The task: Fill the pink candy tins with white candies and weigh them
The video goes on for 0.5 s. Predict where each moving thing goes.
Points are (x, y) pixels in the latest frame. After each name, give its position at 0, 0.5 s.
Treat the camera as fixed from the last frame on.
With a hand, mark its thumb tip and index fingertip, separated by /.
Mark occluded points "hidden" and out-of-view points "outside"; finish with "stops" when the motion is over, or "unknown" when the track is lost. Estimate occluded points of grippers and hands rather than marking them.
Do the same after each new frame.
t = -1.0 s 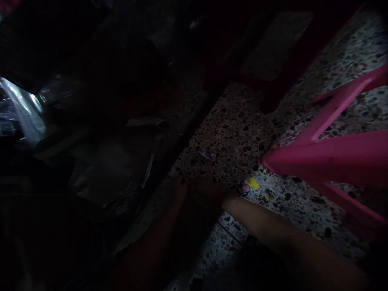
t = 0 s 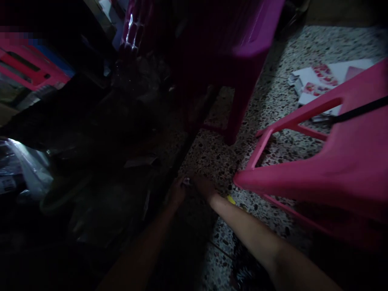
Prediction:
pink oval candy tin: (187, 182) (234, 243)
left hand: (185, 184)/(187, 174) outside/(223, 245)
right hand: (195, 184)/(190, 177) (260, 279)/(217, 228)

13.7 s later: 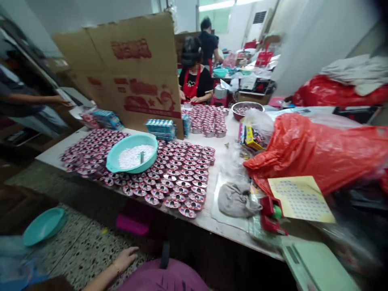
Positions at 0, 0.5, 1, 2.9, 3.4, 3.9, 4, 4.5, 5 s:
pale green digital scale: (315, 270) (162, 242) (49, 221) hidden (63, 154) stops
turquoise basin of white candies: (132, 154) (132, 154) (132, 154) (132, 154) (127, 155) (120, 132) (116, 128) (98, 136) (97, 136)

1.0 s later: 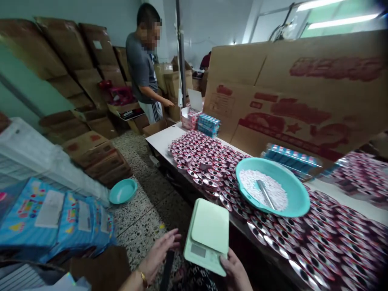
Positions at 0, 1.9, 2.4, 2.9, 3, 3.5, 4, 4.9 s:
pale green digital scale: (207, 236) hidden (166, 141) stops
turquoise basin of white candies: (272, 188) (272, 188) (264, 184) (263, 152) (247, 143) (208, 138) stops
pink oval candy tin: hidden hidden hidden hidden hidden hidden (192, 162) (178, 154)
right hand: (224, 257)/(217, 242) (202, 159)/(205, 161) (256, 184)/(258, 190) (250, 159)/(258, 159) (239, 152)/(245, 153) (211, 144)/(211, 147) (187, 155)/(194, 153) (172, 147)/(180, 146)

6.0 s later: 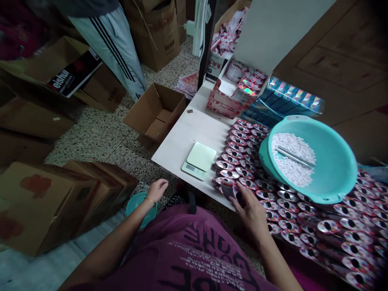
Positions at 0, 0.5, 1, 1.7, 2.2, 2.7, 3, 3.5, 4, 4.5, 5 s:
pink oval candy tin: (231, 190) (222, 169) (225, 160) (202, 154) stops
left hand: (167, 184)/(169, 183) (164, 182)/(165, 182) (159, 185)/(159, 186) (159, 178)/(159, 178) (164, 169)/(163, 169) (171, 168)/(169, 167) (174, 165)/(174, 164) (179, 161)/(179, 159) (169, 161)/(170, 159) (179, 161)/(179, 157) (183, 158)/(182, 150)
right hand: (233, 198)/(237, 182) (224, 176)/(228, 161) (225, 165)/(229, 152) (207, 157)/(208, 146) (294, 178)/(296, 175) (277, 168)/(274, 168) (292, 169)/(293, 167) (204, 155)/(200, 155) (228, 155)/(226, 155) (205, 155)/(200, 151) (282, 177)/(283, 177)

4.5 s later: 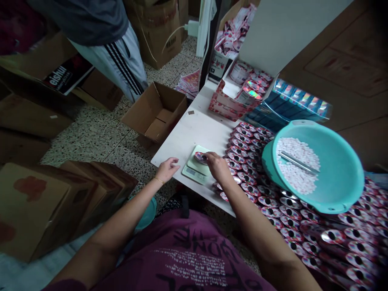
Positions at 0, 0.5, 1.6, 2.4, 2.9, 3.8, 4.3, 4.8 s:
pink oval candy tin: (202, 158) (202, 158) (209, 146) (214, 116) stops
pink oval candy tin: (229, 197) (229, 197) (229, 197) (233, 196) (217, 180) (204, 159) (204, 159) (213, 123)
left hand: (179, 166)/(179, 161) (183, 163)/(182, 153) (205, 147)/(210, 143) (227, 205)/(232, 191) (211, 181)/(219, 175) (181, 164)/(177, 147) (195, 167)/(196, 152) (211, 123)/(214, 117)
right hand: (207, 160)/(201, 155) (285, 183)/(286, 183) (235, 166)/(231, 164) (310, 186)/(304, 184) (303, 186)/(297, 182) (300, 186)/(298, 183) (300, 185)/(299, 183) (300, 184)/(296, 183)

